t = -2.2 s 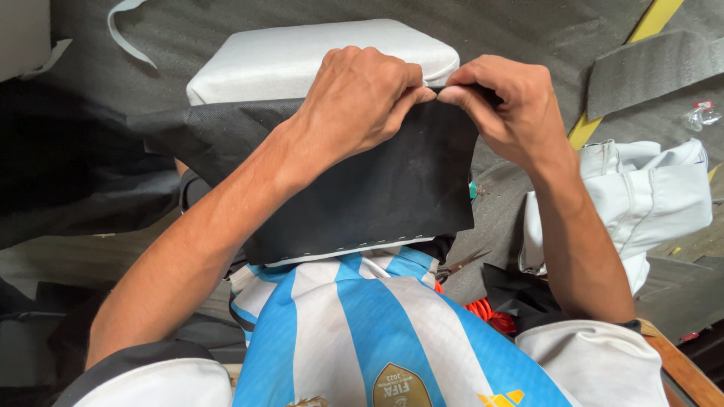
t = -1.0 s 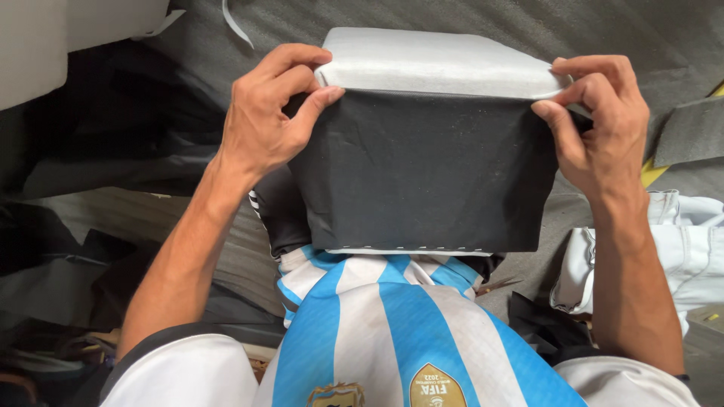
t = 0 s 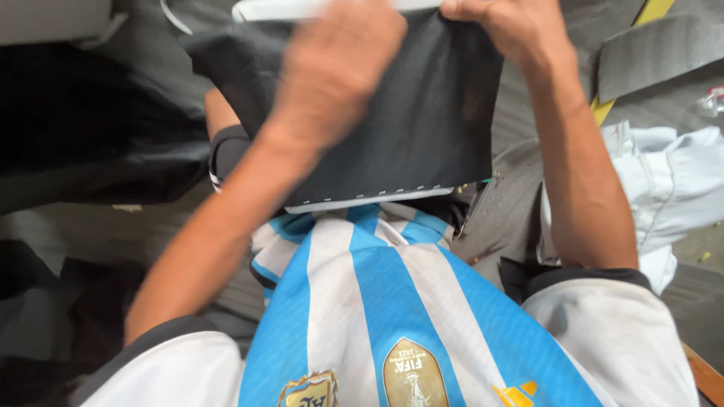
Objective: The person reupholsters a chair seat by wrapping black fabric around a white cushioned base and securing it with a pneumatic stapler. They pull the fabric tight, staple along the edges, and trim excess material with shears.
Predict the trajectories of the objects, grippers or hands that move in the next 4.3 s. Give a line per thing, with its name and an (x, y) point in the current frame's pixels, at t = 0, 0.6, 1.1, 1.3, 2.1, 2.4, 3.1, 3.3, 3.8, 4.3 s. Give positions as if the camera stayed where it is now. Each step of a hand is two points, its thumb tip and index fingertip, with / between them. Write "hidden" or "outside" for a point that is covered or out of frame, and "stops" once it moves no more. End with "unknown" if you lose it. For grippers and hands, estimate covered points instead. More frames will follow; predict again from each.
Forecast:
white cushioned seat with black fabric: (368, 102) (391, 99) (353, 244) (358, 217) (375, 81) (379, 80) (387, 88) (369, 89) (373, 82) (375, 81)
green pneumatic stapler: (477, 198) (477, 198) (477, 198) (483, 254) (561, 20) (565, 17) (483, 53) (421, 41) (352, 24) (341, 16)
left hand: (358, 60)/(379, 30) (484, 84)/(509, 11) (433, 223)/(433, 181) (451, 189)/(449, 143) (504, 72)/outside (506, 74)/outside outside outside outside outside
right hand: (457, 11)/outside (551, 133)/(563, 129) (483, 207)/(480, 217) (504, 217)/(495, 228) (567, 46)/(537, 81) (558, 35)/(538, 73) (460, 92)/(452, 118) (371, 78)/(378, 104) (295, 48)/(314, 79) (289, 33)/(314, 66)

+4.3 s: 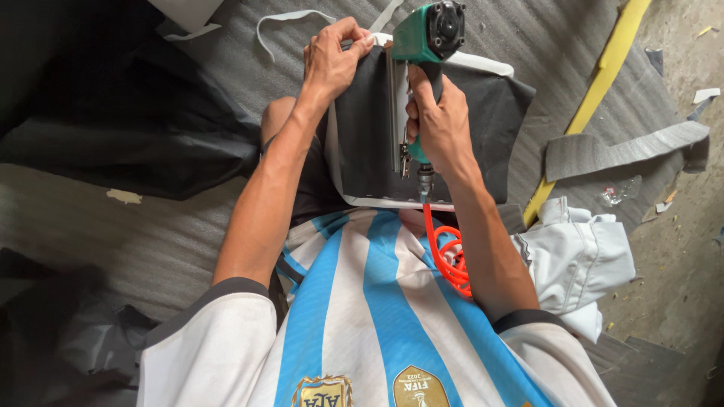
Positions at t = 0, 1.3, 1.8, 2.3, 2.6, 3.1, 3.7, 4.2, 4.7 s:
white cushioned seat with black fabric: (419, 127) (410, 128) (411, 124) (402, 125) (403, 125) (424, 136) (430, 104) (432, 113) (427, 106)
green pneumatic stapler: (421, 77) (506, 103) (459, 86) (419, 80) (485, 127) (479, 259) (487, 186) stops
left hand: (370, 38)/(359, 49) (437, 100)/(443, 57) (394, 89)/(393, 45) (355, 81)/(352, 37) (355, 78)/(349, 37) (412, 62)/(393, 38) (364, 89)/(338, 95) (369, 155)/(347, 160) (422, 39)/(419, 10)
right hand: (416, 70)/(414, 96) (510, 93)/(493, 119) (460, 80)/(447, 105) (418, 77)/(411, 101) (494, 129)/(481, 140) (478, 251)/(484, 254) (509, 108)/(506, 91) (495, 113)/(509, 89) (483, 48)/(487, 32)

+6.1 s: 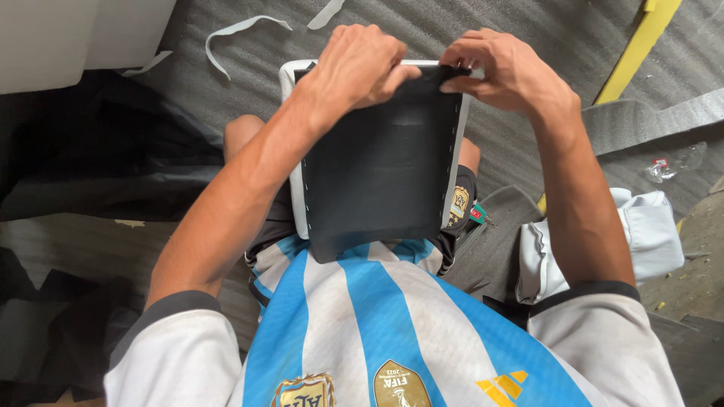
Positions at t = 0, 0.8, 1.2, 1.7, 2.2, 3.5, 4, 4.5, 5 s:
white cushioned seat with black fabric: (376, 153) (366, 153) (367, 154) (365, 151) (377, 151) hidden (370, 128) (343, 106) (322, 89)
black-handled metal shears: hidden (470, 292) (470, 292) (470, 292) (470, 292) (470, 292) (453, 293) (447, 280) (479, 291)
left hand: (410, 70)/(388, 68) (436, 86)/(425, 59) (425, 86)/(423, 78) (436, 86)/(433, 76) (335, 92)/(333, 58) unknown
right hand: (436, 85)/(443, 63) (443, 88)/(444, 62) (447, 89)/(447, 74) (451, 89)/(449, 70) (452, 93)/(458, 71) (376, 241)/(390, 219) (433, 290)/(436, 295) (431, 289)/(438, 294) (455, 302)/(456, 296)

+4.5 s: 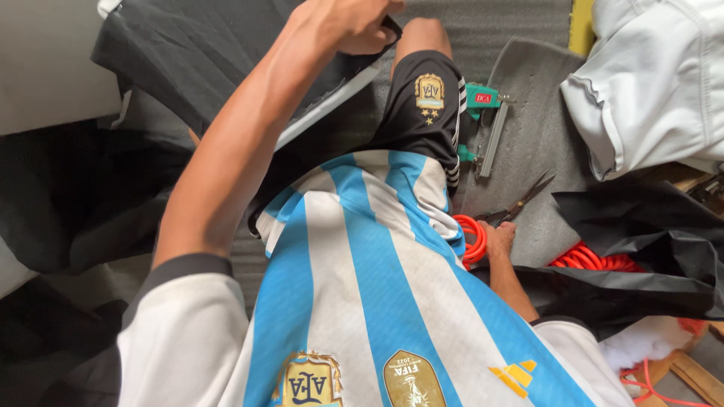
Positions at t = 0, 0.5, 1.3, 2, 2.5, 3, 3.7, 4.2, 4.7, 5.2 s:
white cushioned seat with black fabric: (241, 68) (240, 66) (230, 71) (242, 71) (241, 58) (240, 51) (240, 46) (245, 51) (249, 55) (252, 59)
black-handled metal shears: (515, 209) (539, 203) (394, 101) (389, 93) (373, 67) (359, 43) (346, 10) outside (333, 5) (530, 155)
right hand: (499, 226)/(511, 229) (512, 227)/(512, 220) (392, 150)/(417, 144) (381, 121)/(400, 128) (355, 84)/(381, 98) (336, 50)/(372, 73) (331, 30)/(368, 56) (325, 33)/(365, 59) (323, 36)/(359, 58) (505, 166)/(529, 174)

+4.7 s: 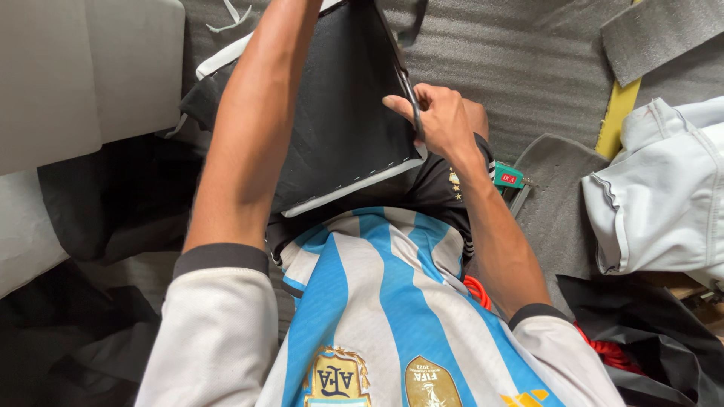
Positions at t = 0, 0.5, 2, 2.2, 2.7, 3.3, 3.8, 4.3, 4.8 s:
white cushioned seat with black fabric: (313, 97) (314, 99) (341, 94) (337, 82) (334, 72) (326, 77) (317, 57) (312, 72) (316, 72)
black-handled metal shears: (403, 77) (551, 222) (529, 199) stops
right hand: (390, 102)/(416, 122) (525, 228)/(548, 239) (409, 15)/outside (408, 21)/(405, 4) (411, 28)/(412, 15) (409, 26)/(407, 14) (362, 29)/(348, 9) (325, 43)/(317, 33) (316, 55)/(319, 49)

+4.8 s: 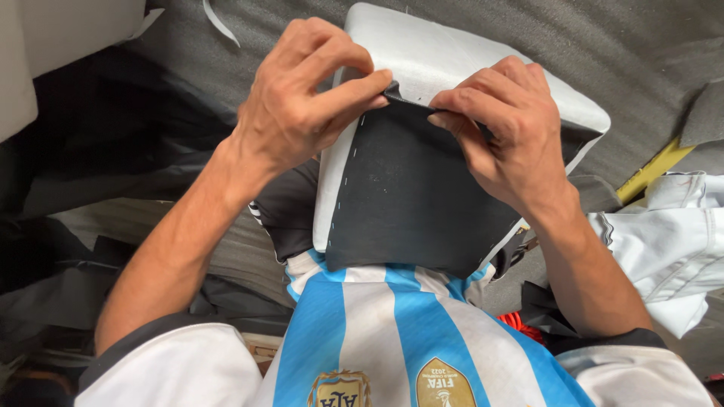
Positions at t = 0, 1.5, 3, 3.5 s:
left hand: (376, 103)/(379, 78) (413, 109)/(402, 94) (546, 156)/(543, 130) (542, 138)/(524, 132)
right hand: (431, 117)/(441, 113) (442, 117)/(457, 102) (561, 135)/(564, 120) (559, 142)/(580, 124)

